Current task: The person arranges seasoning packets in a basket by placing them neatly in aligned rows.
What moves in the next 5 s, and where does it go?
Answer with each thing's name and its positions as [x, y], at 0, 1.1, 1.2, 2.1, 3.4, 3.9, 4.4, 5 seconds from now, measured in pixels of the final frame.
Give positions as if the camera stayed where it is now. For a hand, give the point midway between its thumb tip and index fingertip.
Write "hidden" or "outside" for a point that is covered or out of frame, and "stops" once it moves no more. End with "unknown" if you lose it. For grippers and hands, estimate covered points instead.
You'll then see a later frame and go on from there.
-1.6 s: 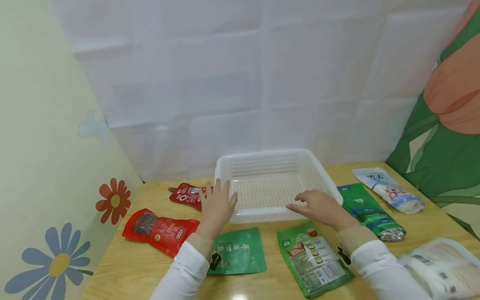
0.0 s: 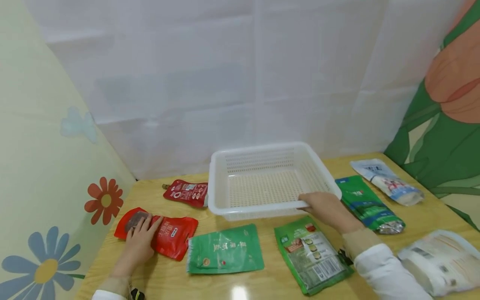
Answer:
red dried chili packet: [157, 232] [155, 230] [153, 230] [169, 213] [222, 220] [237, 224] [262, 214] [271, 218]
left hand: [165, 235] [167, 231] [164, 232] [180, 215] [233, 224] [246, 231] [230, 213] [245, 227]
right hand: [311, 210] [312, 209] [312, 209] [311, 209] [256, 230] [262, 219] [289, 207] [300, 206]

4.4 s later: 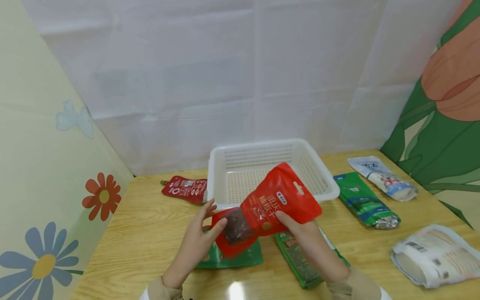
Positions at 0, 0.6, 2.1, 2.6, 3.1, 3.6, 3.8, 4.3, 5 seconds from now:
red dried chili packet: [264, 210] [273, 214] [329, 152] [304, 155] [302, 160] stops
left hand: [231, 209] [245, 223] [250, 212] [247, 213] stops
right hand: [289, 204] [300, 202] [344, 151] [319, 167] [315, 167] stops

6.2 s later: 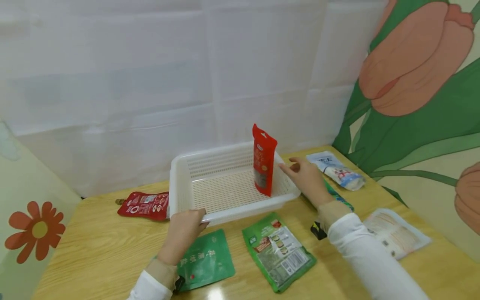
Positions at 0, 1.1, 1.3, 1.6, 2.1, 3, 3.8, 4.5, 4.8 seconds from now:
blue and white salt pouch: [337, 171] [333, 171] [334, 171] [335, 172] [336, 171] [340, 171] [340, 176] [340, 181] [335, 188]
left hand: [214, 224] [214, 225] [214, 225] [215, 223] [216, 223] [217, 223] [216, 223] [221, 225] [224, 218]
right hand: [295, 162] [361, 178] [363, 178] [363, 179] [358, 185] [361, 181] unknown

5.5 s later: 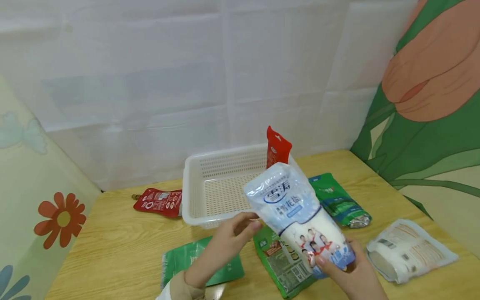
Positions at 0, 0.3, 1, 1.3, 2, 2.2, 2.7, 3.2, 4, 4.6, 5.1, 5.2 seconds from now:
blue and white salt pouch: [299, 217] [278, 224] [264, 234] [265, 240] [267, 231] [273, 213] [274, 159] [255, 166] [256, 174] [257, 176] [260, 174] [261, 175]
left hand: [270, 219] [268, 213] [257, 208] [258, 210] [243, 204] [233, 209] [230, 226] [228, 222] stops
right hand: [336, 244] [315, 248] [295, 248] [285, 256] [280, 239] [285, 223] [283, 179] [270, 171] [272, 189] [271, 196] [273, 192] [274, 192]

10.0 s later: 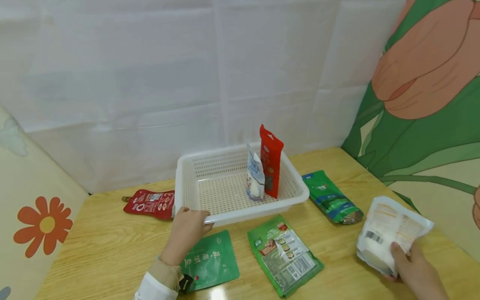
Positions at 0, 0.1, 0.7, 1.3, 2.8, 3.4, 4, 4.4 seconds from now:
white pouch with orange stripes and barcode: [391, 236] [391, 233] [366, 229] [339, 232] [257, 238] [228, 195] [221, 166] [227, 168]
left hand: [218, 226] [218, 225] [222, 225] [227, 214] [270, 239] [244, 199] [233, 173] [237, 170]
right hand: [410, 245] [409, 244] [388, 242] [363, 250] [289, 244] [279, 204] [280, 209] [280, 209]

